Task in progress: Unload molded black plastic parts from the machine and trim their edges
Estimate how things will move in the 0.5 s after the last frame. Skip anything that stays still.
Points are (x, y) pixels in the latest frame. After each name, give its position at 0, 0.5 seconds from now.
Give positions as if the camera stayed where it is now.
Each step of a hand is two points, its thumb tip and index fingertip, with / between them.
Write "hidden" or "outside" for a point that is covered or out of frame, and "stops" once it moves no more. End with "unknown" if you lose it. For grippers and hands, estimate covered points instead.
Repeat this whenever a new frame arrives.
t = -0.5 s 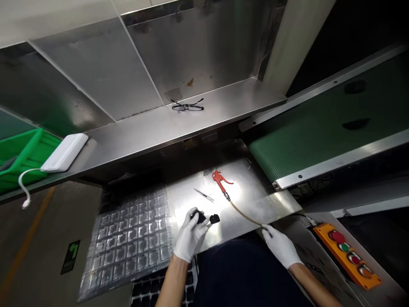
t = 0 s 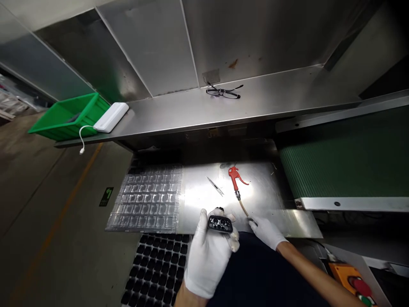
black molded plastic part: (220, 224) (222, 240)
left hand: (206, 208)/(221, 215) (211, 215)/(229, 230)
right hand: (252, 221)/(247, 219) (236, 198)/(235, 195)

